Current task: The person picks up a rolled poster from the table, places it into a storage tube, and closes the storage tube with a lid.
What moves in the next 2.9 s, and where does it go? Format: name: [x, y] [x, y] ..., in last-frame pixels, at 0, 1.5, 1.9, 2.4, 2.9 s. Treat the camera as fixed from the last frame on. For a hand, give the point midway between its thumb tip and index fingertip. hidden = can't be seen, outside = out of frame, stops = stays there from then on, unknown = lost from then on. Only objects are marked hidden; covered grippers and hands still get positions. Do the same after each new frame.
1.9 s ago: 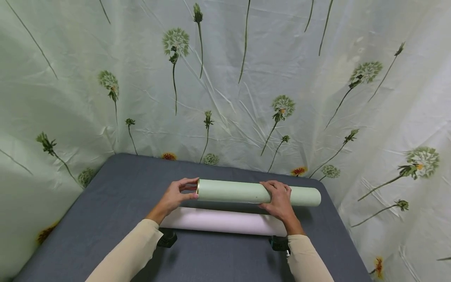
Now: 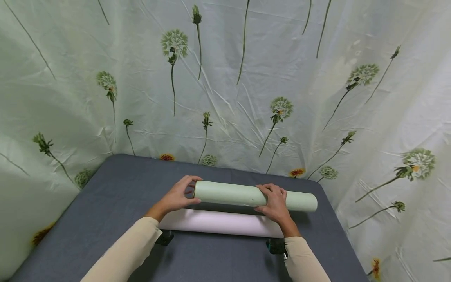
light green storage tube: [255, 197] [240, 196] [235, 197] stops
right hand: [254, 199] [238, 197] [233, 198] [230, 199] [229, 201]

